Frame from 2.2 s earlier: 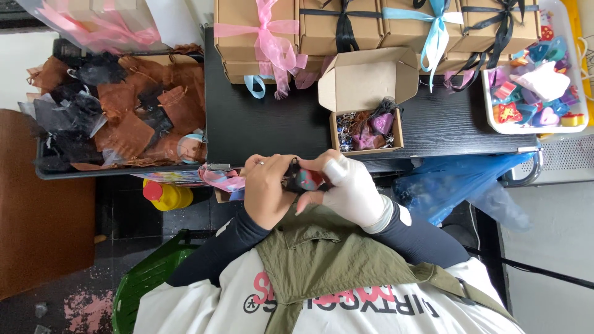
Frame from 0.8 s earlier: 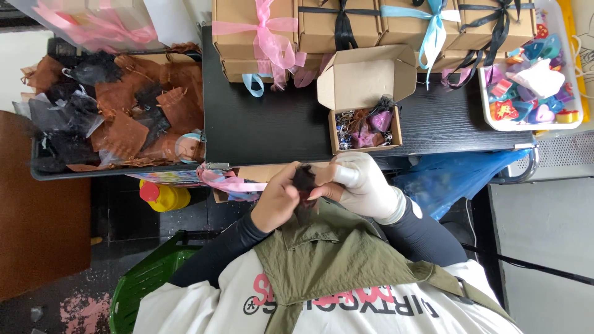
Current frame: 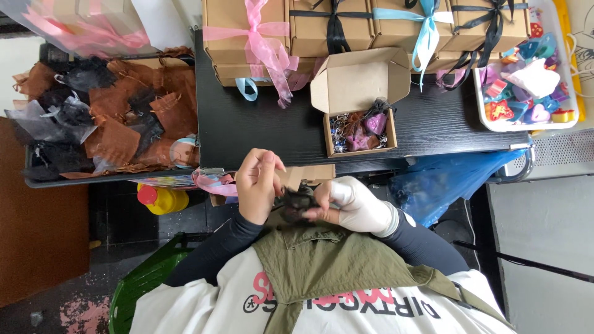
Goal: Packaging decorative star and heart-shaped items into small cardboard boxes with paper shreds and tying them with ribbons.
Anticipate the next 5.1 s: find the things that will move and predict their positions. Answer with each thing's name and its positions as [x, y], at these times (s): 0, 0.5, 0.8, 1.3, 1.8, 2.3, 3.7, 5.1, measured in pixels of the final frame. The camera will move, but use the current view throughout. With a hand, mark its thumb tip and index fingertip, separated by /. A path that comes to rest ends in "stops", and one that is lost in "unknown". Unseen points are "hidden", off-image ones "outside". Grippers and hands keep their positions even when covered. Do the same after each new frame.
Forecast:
black organza pouch: [297, 202] [308, 190] [298, 188] [281, 180] [290, 181] [321, 178] [327, 141] [338, 140]
small cardboard box: [360, 117] [360, 117] [360, 117] [360, 117] [360, 117] [360, 117] [342, 134] [351, 133]
left hand: [268, 155]/[275, 161] [302, 177]/[310, 179] [289, 161]/[301, 164] [255, 143]/[263, 148] [264, 144]/[269, 148] [299, 150]/[301, 155] [317, 169]/[318, 160] [332, 157]/[332, 137]
right hand: [310, 218]/[329, 208] [318, 199]/[335, 192] [310, 205]/[329, 195] [357, 254]/[378, 241] [303, 199]/[323, 193] [312, 191]/[321, 172] [322, 140]/[329, 114] [369, 150]/[387, 127]

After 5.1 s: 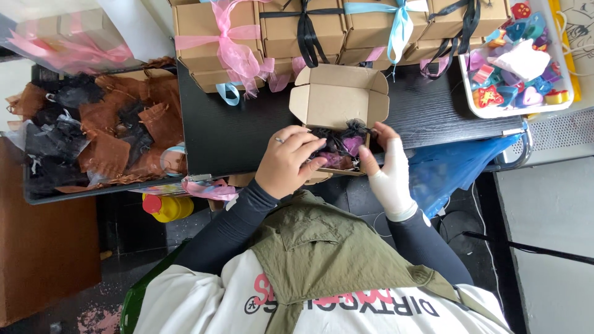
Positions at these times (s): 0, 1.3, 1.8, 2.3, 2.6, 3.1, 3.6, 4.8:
black organza pouch: [327, 142] [322, 143] [317, 140] [313, 157] [302, 163] [295, 165] hidden hidden
small cardboard box: [338, 135] [336, 139] [334, 136] [333, 155] [323, 169] [317, 170] [313, 178] [315, 186]
left hand: [323, 159]/[321, 140] [325, 173]/[321, 141] [325, 175]/[303, 124] [325, 195]/[263, 127] [317, 198]/[253, 134] [305, 198]/[275, 138] [299, 185]/[285, 151] [293, 194]/[287, 174]
right hand: [360, 149]/[377, 124] [343, 182]/[353, 157] [403, 133]/[394, 112] [372, 151]/[364, 134] [368, 182]/[365, 128] [340, 219]/[361, 129] [354, 214]/[343, 156] [339, 205]/[341, 179]

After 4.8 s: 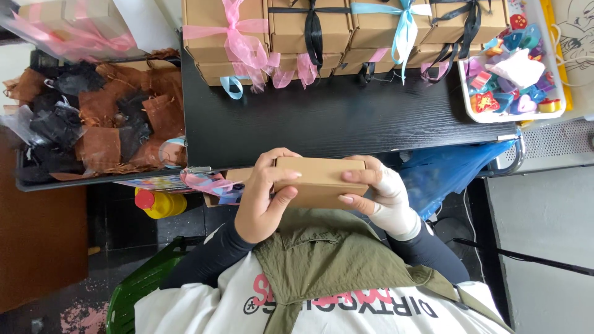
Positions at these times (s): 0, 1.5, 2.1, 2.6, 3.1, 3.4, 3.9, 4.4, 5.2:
small cardboard box: [320, 181] [327, 112] stops
pink satin ribbon: hidden [212, 191] [208, 193] [213, 193] [209, 190] [202, 192] [193, 191] [236, 225] [306, 190]
left hand: [298, 188]/[293, 168] [198, 183]/[183, 185] [187, 180]/[180, 188] [199, 183]/[186, 185] [187, 188]/[176, 182] [181, 186]/[167, 178] [171, 163]/[143, 147] [215, 242]/[207, 239] [272, 194]/[278, 176]
right hand: [342, 202]/[345, 176] [331, 135]/[335, 123] [332, 134]/[334, 122] [331, 133]/[333, 121] [329, 133]/[331, 121] [329, 134]/[331, 121] [330, 134]/[333, 122] [337, 139]/[340, 128] [348, 174]/[343, 161]

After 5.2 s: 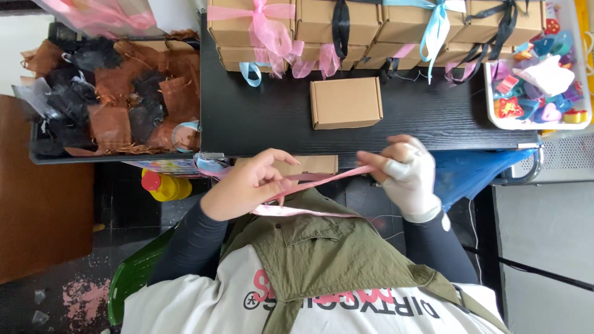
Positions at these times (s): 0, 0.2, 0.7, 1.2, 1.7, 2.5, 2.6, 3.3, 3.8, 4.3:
small cardboard box: [346, 103] [346, 103] [346, 103] [342, 112] [321, 133] [308, 145] [308, 141] [328, 120] stops
pink satin ribbon: [320, 182] [343, 165] [317, 186] [320, 171] [305, 183] [348, 143] [348, 136] [349, 132] [364, 134] [356, 125]
left hand: [287, 184]/[293, 166] [270, 176]/[277, 161] [258, 185]/[271, 186] [291, 163]/[302, 159] [305, 137]/[306, 135] [289, 135]/[280, 107] [293, 132]/[273, 102] [294, 119]/[275, 77] [335, 135]/[332, 65] [325, 174]/[344, 101]
right hand: [364, 170]/[361, 155] [413, 146]/[422, 130] [374, 155]/[382, 116] [345, 142]/[365, 87] [312, 182]/[360, 128] [366, 141]/[361, 156] [368, 131]/[361, 146] [360, 127]/[369, 111] [334, 126]/[328, 118] [372, 102]/[349, 105]

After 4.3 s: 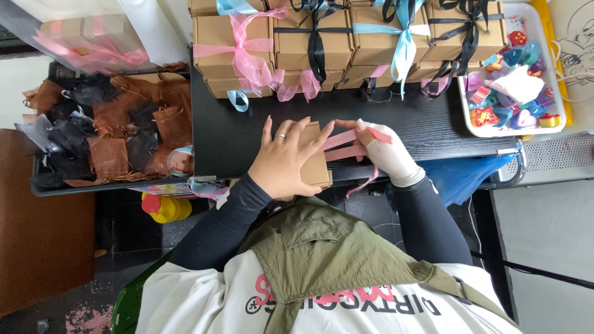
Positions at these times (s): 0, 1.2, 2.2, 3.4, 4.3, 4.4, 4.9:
small cardboard box: [309, 158] [309, 158] [312, 163] [332, 154] [340, 133] stops
pink satin ribbon: [343, 144] [342, 139] [297, 171] [320, 159] [334, 142] [334, 141] [329, 135]
left hand: [318, 192]/[329, 123] [326, 164]/[330, 138] [312, 148]/[303, 116] [310, 153]/[322, 125] [310, 163]/[321, 158] [308, 166]/[322, 162] [324, 152]/[323, 147]
right hand: [356, 122]/[336, 125] [306, 203]/[282, 158] [316, 129]/[316, 107] [346, 169]/[361, 176] [353, 145]/[358, 146] [352, 142]/[357, 142] [334, 123]/[342, 129]

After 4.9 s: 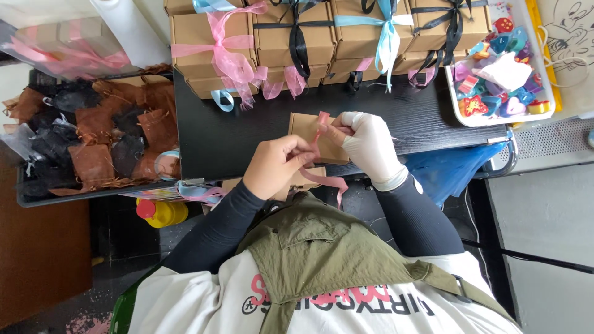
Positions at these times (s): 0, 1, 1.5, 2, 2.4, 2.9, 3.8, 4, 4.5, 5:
small cardboard box: [318, 138] [312, 140] [309, 139] [317, 137] [318, 137] [320, 143] [335, 168] [338, 166] [342, 131] [322, 160]
pink satin ribbon: [317, 139] [317, 138] [313, 141] [320, 138] [319, 142] [318, 149] [340, 171] [333, 168] [341, 128] [327, 172]
left hand: [313, 156]/[313, 152] [301, 171]/[318, 160] [312, 186]/[317, 170] [291, 154]/[301, 154] [280, 156]/[306, 151] [269, 144]/[282, 145] [294, 171]/[284, 162] [294, 186]/[289, 184] [326, 183]/[329, 190] [299, 171]/[304, 152]
right hand: [321, 128]/[330, 133] [314, 131]/[322, 135] [315, 129]/[322, 131] [329, 135]/[340, 137] [334, 143]/[342, 147] [339, 153]/[356, 166] [366, 169]/[379, 191] [374, 167]/[375, 185] [371, 143]/[358, 161] [358, 161]/[349, 172]

